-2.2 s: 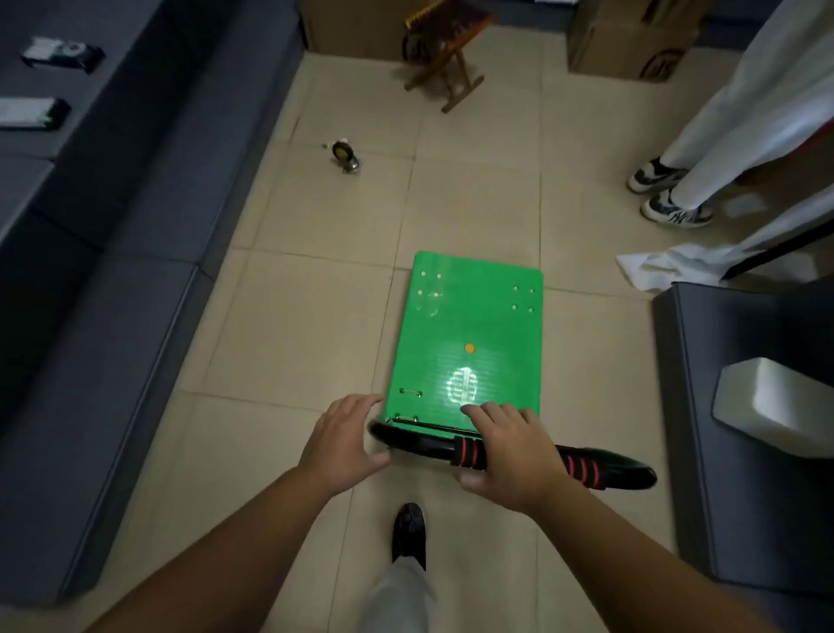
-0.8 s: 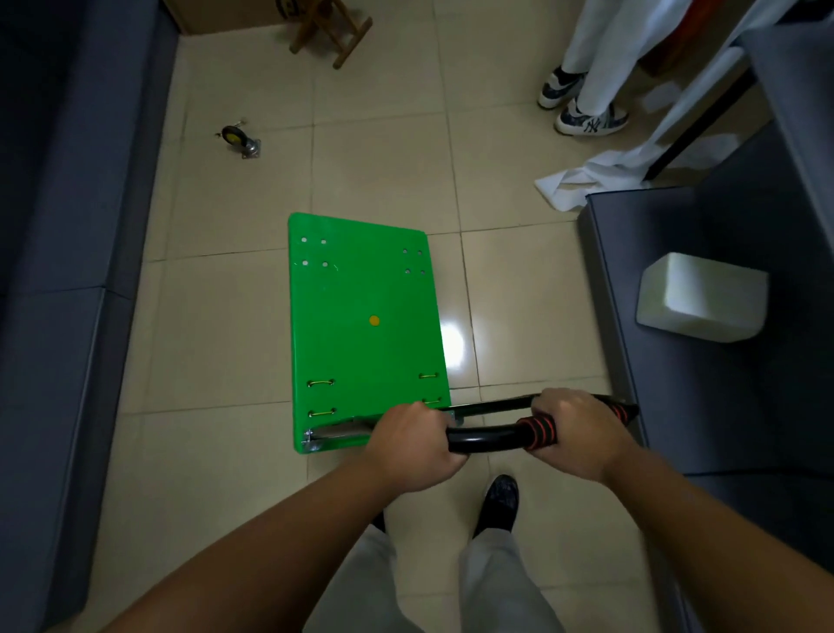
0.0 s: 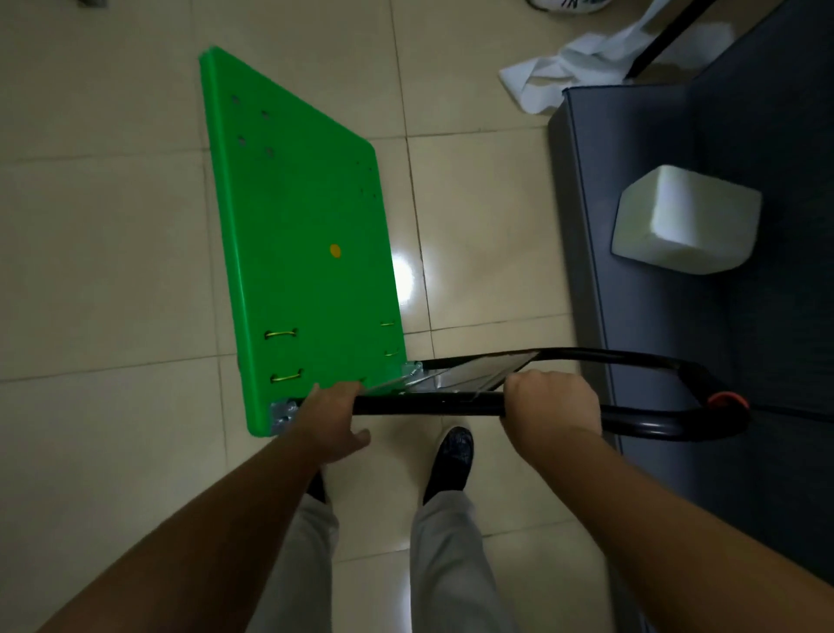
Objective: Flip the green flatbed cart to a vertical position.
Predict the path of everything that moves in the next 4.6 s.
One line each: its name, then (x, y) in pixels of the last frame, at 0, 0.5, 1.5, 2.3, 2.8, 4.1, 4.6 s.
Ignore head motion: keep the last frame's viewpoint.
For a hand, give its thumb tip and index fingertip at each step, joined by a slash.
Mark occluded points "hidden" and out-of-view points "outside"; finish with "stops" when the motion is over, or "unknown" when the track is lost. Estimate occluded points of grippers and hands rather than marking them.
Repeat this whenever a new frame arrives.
green flatbed cart: (319, 261) (288, 244) (143, 243) (144, 223) (120, 227) stops
left hand: (373, 430)/(367, 388) (369, 406)/(334, 403) (265, 376)/(235, 383) (206, 402)/(187, 378) (225, 311)/(178, 309) (30, 124)/(63, 185) outside/(6, 62)
right hand: (518, 400)/(516, 391) (494, 393)/(506, 394) (375, 363)/(398, 357) (351, 383)/(365, 315) (390, 148)/(352, 96) outside outside

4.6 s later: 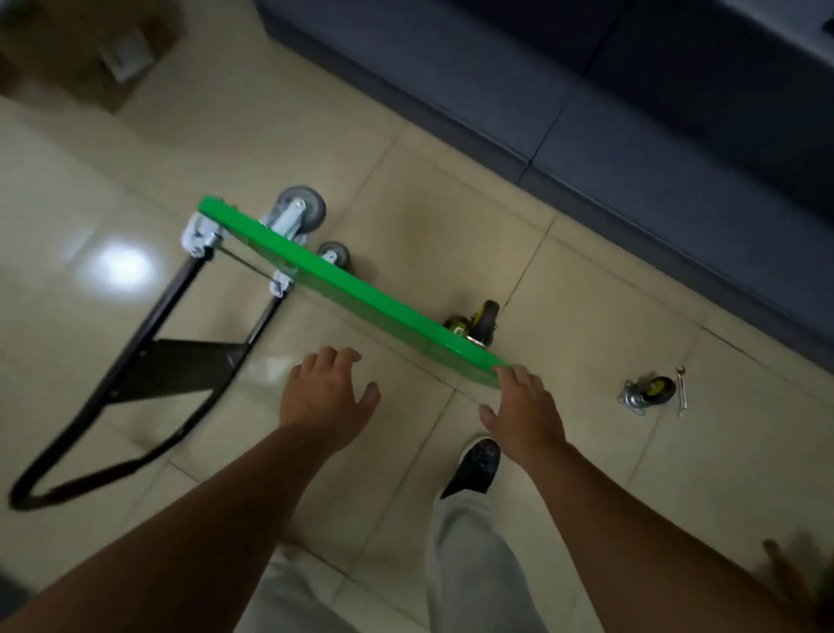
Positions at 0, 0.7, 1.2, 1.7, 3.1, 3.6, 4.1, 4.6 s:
green flatbed cart: (349, 295) (352, 300) (384, 341) (429, 394) (537, 460) (532, 468) (541, 471) (549, 464)
silver open-end wrench: (682, 390) (682, 390) (682, 390) (682, 390) (682, 390) (687, 388) (690, 423) (690, 448)
left hand: (377, 385)/(358, 358) (500, 418)/(457, 398) (537, 488)/(493, 458) (623, 528)/(575, 496) (761, 580)/(711, 566) (734, 572)/(707, 568) (752, 580)/(732, 566) (769, 577)/(751, 567)
right hand: (482, 403)/(498, 370) (514, 429)/(513, 407) (551, 511)/(532, 479) (630, 551)/(600, 516) (683, 436)/(671, 419) (672, 417)/(669, 396) (696, 437)/(699, 428) (691, 457)/(694, 455)

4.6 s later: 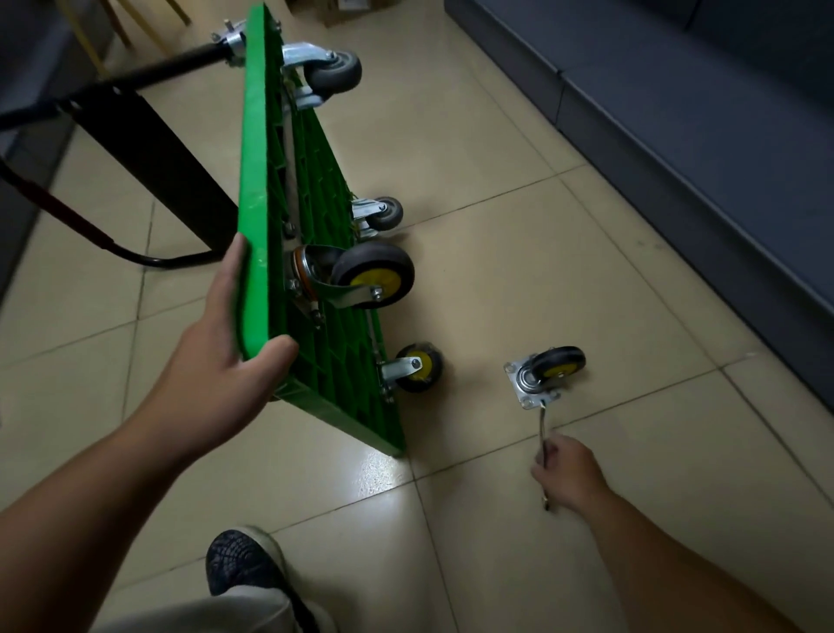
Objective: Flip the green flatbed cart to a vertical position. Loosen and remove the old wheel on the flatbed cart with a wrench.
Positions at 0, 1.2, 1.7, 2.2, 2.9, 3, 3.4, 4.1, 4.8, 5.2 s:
green flatbed cart: (297, 228) (234, 326) (260, 289) (255, 268) (261, 276) (262, 272) (263, 275) (264, 276) (263, 279) (268, 282)
silver open-end wrench: (545, 457) (459, 557) (431, 492) (434, 484) (488, 416) (487, 404) (506, 369) (476, 473) (464, 592) (483, 554)
left hand: (294, 339)/(249, 225) (345, 600)/(242, 401) (306, 444)/(283, 319) (307, 421)/(296, 311) (319, 421)/(306, 310) (317, 420)/(306, 309) (320, 417)/(307, 311) stops
right hand: (538, 474)/(543, 471) (455, 550)/(476, 544) (448, 468)/(441, 495) (442, 479)/(445, 494) (488, 391)/(468, 391) (490, 380)/(476, 381) (732, 228)/(435, 330) (486, 484)/(442, 433) (452, 470)/(361, 471) (469, 518)/(444, 464)

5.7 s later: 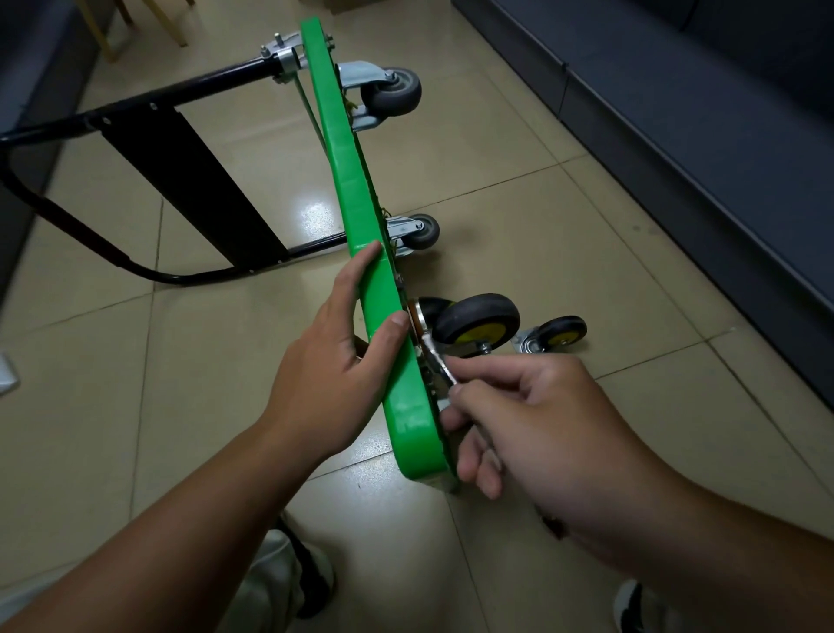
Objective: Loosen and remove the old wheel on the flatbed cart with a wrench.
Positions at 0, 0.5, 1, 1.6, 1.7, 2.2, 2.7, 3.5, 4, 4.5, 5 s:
green flatbed cart: (358, 211) (358, 210) (360, 211) (349, 215) (347, 218) (350, 218) (374, 224) (362, 235) (355, 231) (330, 232) (343, 228)
silver open-end wrench: (476, 418) (468, 420) (458, 413) (466, 399) (468, 400) (445, 402) (435, 398) (528, 435) (452, 416) (414, 441) (413, 401)
left hand: (402, 318)/(384, 243) (399, 316)/(383, 242) (396, 317)/(380, 242) (420, 307)/(383, 239) (420, 305)/(383, 238) (425, 316)/(387, 238) (419, 325)/(384, 241) (446, 389)/(380, 246) (405, 391)/(368, 260) (376, 345)/(352, 248) (376, 338)/(354, 251)
right hand: (451, 389)/(430, 354) (440, 389)/(416, 350) (440, 383)/(411, 351) (448, 373)/(418, 377) (453, 374)/(430, 392) (441, 393)/(414, 374) (425, 414)/(422, 406) (515, 405)/(507, 444) (432, 396)/(416, 426) (396, 421)/(412, 467) (407, 408)/(402, 403)

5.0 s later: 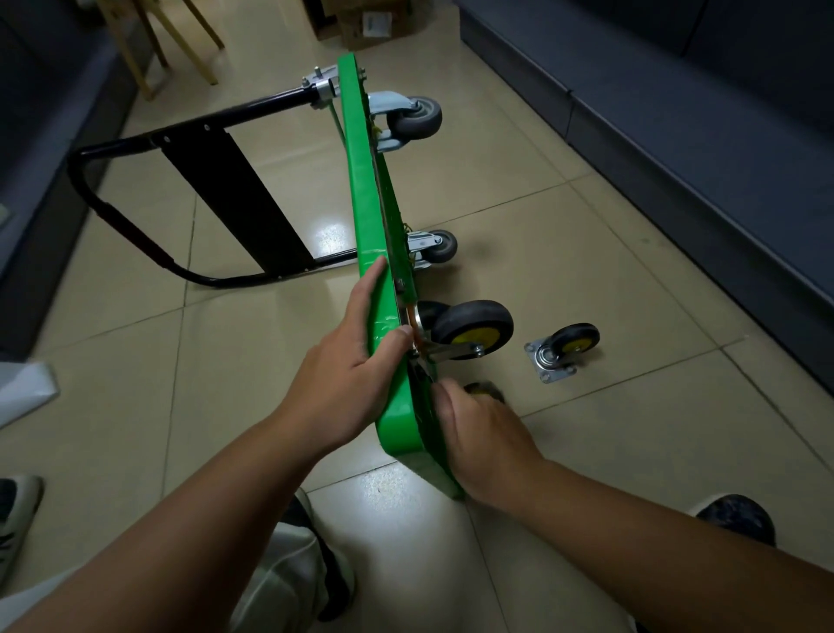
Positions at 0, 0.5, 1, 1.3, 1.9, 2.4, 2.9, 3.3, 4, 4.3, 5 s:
silver open-end wrench: (437, 392) (445, 391) (470, 386) (451, 412) (443, 386) (516, 418) (476, 398) (474, 396) (457, 380) (479, 401) (481, 393)
left hand: (407, 325)/(386, 249) (417, 325)/(393, 244) (421, 324)/(396, 246) (414, 322)/(390, 247) (410, 319)/(390, 246) (424, 312)/(395, 243) (417, 309)/(396, 242) (417, 307)/(396, 242) (420, 309)/(396, 243) (420, 306)/(399, 239) (414, 303)/(399, 242)
right hand: (432, 397)/(426, 394) (446, 398)/(450, 407) (478, 372)/(449, 367) (441, 374)/(421, 362) (449, 400)/(435, 345) (504, 405)/(482, 378) (452, 366)/(433, 350) (447, 365)/(424, 354) (461, 382)/(446, 331) (489, 408)/(464, 360) (456, 362)/(435, 361)

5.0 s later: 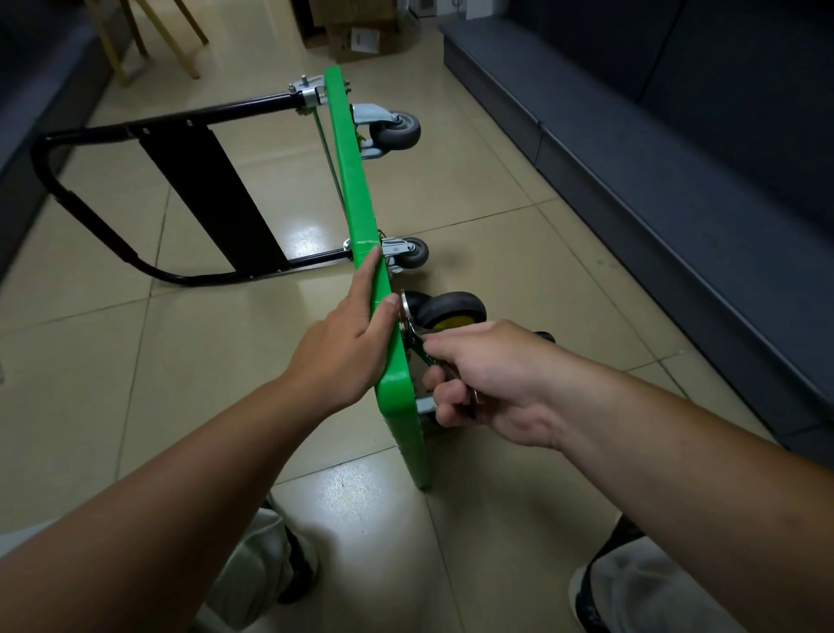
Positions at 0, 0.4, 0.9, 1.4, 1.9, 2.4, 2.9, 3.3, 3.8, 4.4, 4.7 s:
silver open-end wrench: (446, 372) (435, 375) (423, 374) (493, 394) (457, 349) (435, 337) (424, 404) (456, 416) (467, 376) (427, 391) (429, 406)
right hand: (426, 344)/(407, 342) (415, 352)/(395, 353) (426, 385)/(415, 334) (473, 373)/(460, 376) (436, 332)/(432, 336) (414, 317)/(404, 331) (421, 391)/(400, 352) (454, 416)/(446, 429) (458, 374)/(458, 369) (419, 365)/(403, 380) (427, 401)/(407, 362)

